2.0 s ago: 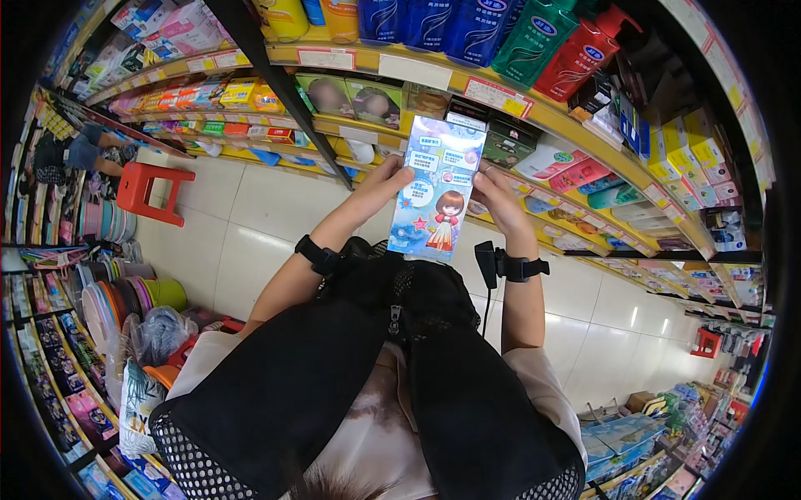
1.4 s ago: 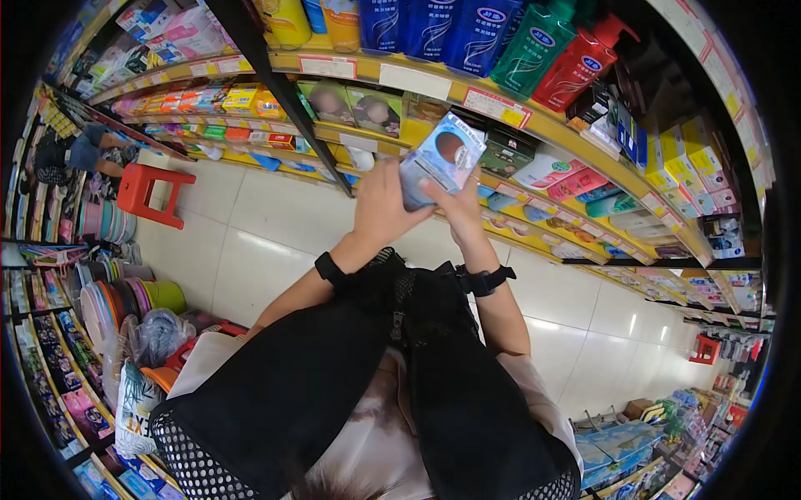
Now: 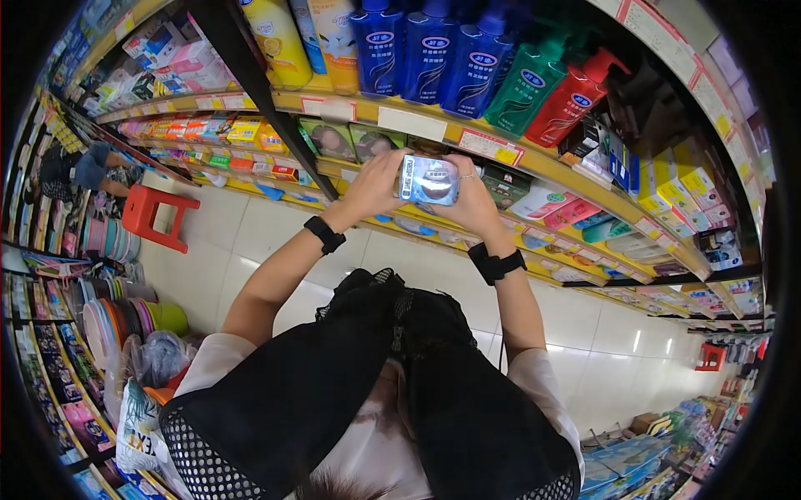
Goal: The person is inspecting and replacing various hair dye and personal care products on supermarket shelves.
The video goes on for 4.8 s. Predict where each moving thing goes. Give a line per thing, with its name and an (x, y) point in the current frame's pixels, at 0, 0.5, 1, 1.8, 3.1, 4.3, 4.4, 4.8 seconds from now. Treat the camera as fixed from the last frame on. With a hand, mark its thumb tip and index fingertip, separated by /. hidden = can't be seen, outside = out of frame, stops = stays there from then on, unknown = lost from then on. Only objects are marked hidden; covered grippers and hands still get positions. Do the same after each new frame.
light blue cartoon hair dye box: (429, 180) (432, 193) (427, 179) (428, 153) (424, 163) stops
white and green hair dye box: (462, 168) (462, 168) hidden hidden (454, 172) (460, 189) (459, 198) (476, 228)
left hand: (410, 193)/(412, 149) (412, 198)/(417, 153) (406, 188)/(413, 143) (407, 156)/(408, 123) (409, 146)/(411, 126) (410, 148)/(412, 125) (409, 150)/(410, 128) (455, 225)/(460, 217)
right hand: (436, 199)/(448, 155) (438, 211)/(455, 164) (432, 197)/(448, 154) (432, 160)/(444, 131) (465, 178)/(469, 163) (472, 196)/(470, 176) (472, 203)/(473, 185) (488, 206)/(490, 189)

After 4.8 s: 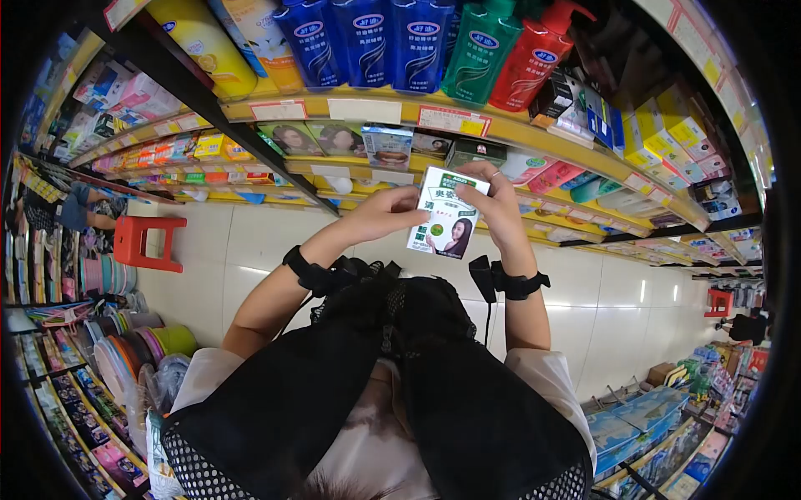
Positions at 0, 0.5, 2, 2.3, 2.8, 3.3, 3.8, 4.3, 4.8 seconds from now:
white and green hair dye box: (447, 212) (416, 202) (319, 353) (303, 348) (310, 353) (321, 354) (313, 338) (298, 319) (321, 322)
left hand: (425, 212)/(431, 201) (400, 211)/(408, 198) (345, 294)/(360, 287) (332, 289)/(349, 285) (340, 294)/(357, 283) (344, 296)/(362, 281) (337, 290)/(353, 278) (334, 278)/(338, 275) (347, 299)/(351, 281)
right hand: (457, 186)/(459, 167) (449, 237)/(443, 204) (394, 330)/(395, 295) (385, 322)/(389, 285) (390, 329)/(397, 286) (396, 332)/(407, 284) (390, 323)/(400, 276) (379, 304)/(391, 266) (387, 298)/(402, 262)

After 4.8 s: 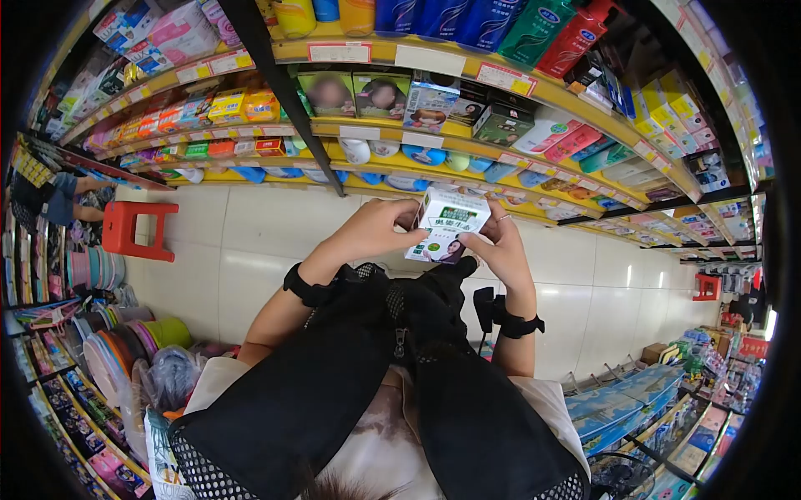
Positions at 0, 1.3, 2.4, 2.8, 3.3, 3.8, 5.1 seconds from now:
white and green hair dye box: (447, 225) (494, 105) (502, 97) stops
dark green hair dye box: (503, 126) hidden (511, 120) (539, 130) (569, 125) (567, 99) (564, 135)
left hand: (422, 233)/(421, 218) (455, 110)/(462, 94) (462, 111)/(462, 104) (498, 129)/(504, 102) (541, 137)/(540, 113) (540, 89)/(536, 81) (535, 111)/(536, 118)
right hand: (462, 231)/(471, 197) (492, 119)/(493, 102) (523, 137)/(528, 112) (549, 140)/(552, 121) (580, 113)/(581, 91) (587, 116)/(577, 98) (584, 147)/(574, 132)

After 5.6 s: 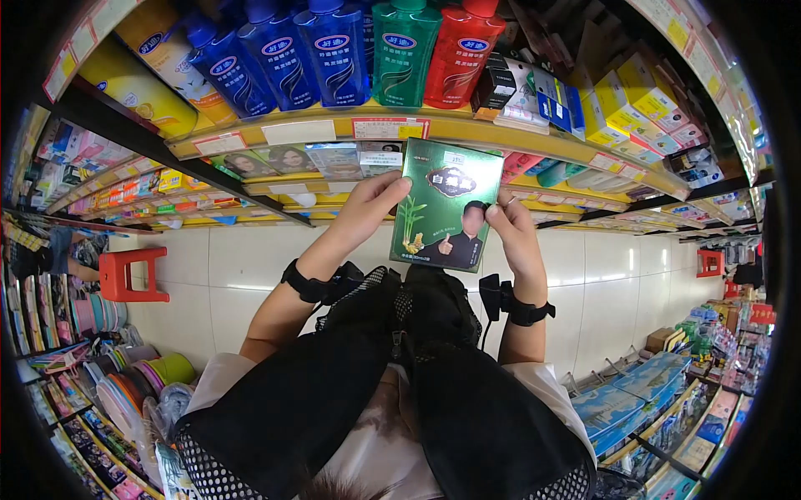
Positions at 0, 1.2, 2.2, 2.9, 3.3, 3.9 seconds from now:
dark green hair dye box: (446, 205) (446, 204) (433, 158) stops
left hand: (407, 177)/(419, 181) (415, 188)/(422, 185) (418, 157)/(419, 135) (413, 167)/(418, 142) (417, 182)/(418, 152) (291, 178)/(323, 176)
right hand: (484, 204)/(476, 188) (479, 207)/(474, 187) (457, 162)/(455, 145) (451, 180)/(449, 146) (485, 181)/(470, 172) (453, 177)/(416, 183)

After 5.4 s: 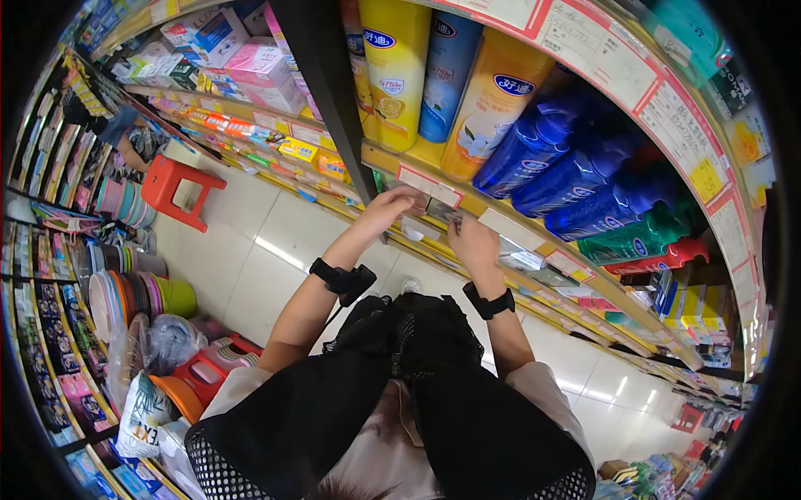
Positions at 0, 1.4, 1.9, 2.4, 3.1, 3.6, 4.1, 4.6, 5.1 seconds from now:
lime green Natural & Easy hair dye box: (441, 215) (442, 212) (450, 214) (456, 227) (440, 247) (421, 243) (396, 253) (382, 283) (413, 291)
left hand: (411, 198)/(422, 192) (409, 196)/(420, 187) (435, 217)/(441, 188) (430, 230)/(442, 192) (413, 246)/(435, 216) (396, 253)/(409, 216) (378, 231)/(387, 189) (334, 300)/(359, 245) (380, 287)/(393, 259)
right hand: (451, 222)/(462, 221) (452, 220)/(458, 216) (460, 228)/(467, 210) (469, 240)/(487, 221) (491, 248)/(500, 219) (490, 249)/(500, 221) (397, 285)/(424, 241) (367, 318)/(406, 272) (410, 313)/(436, 282)

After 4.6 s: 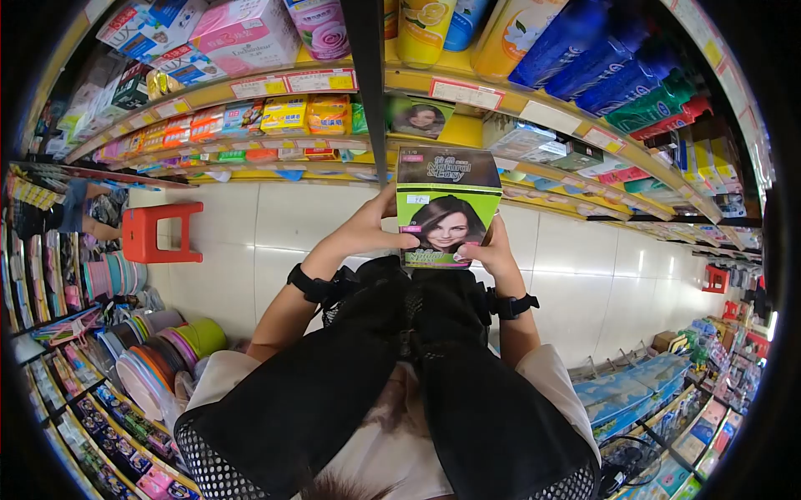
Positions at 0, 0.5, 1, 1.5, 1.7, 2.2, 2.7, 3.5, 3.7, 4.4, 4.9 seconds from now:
lime green Natural & Easy hair dye box: (446, 210) (481, 208) (490, 211) (474, 210) (474, 213) (519, 237) (553, 245) (539, 245) (536, 246) (530, 255) (539, 256)
left hand: (416, 243)/(413, 177) (460, 208)/(453, 179) (471, 206)/(464, 184) (450, 210)/(441, 186) (448, 208)/(441, 188) (494, 227)/(490, 208) (544, 244)/(533, 219) (528, 241)/(519, 221) (525, 245)/(510, 218) (520, 254)/(508, 225) (529, 255)/(517, 229)
right hand: (456, 248)/(469, 188) (495, 225)/(500, 188) (509, 223)/(505, 195) (517, 201)/(492, 195) (515, 218)/(496, 194) (558, 248)/(542, 213) (580, 259)/(566, 229) (567, 257)/(554, 228) (564, 260)/(552, 229) (554, 271)/(548, 238) (562, 272)/(555, 240)

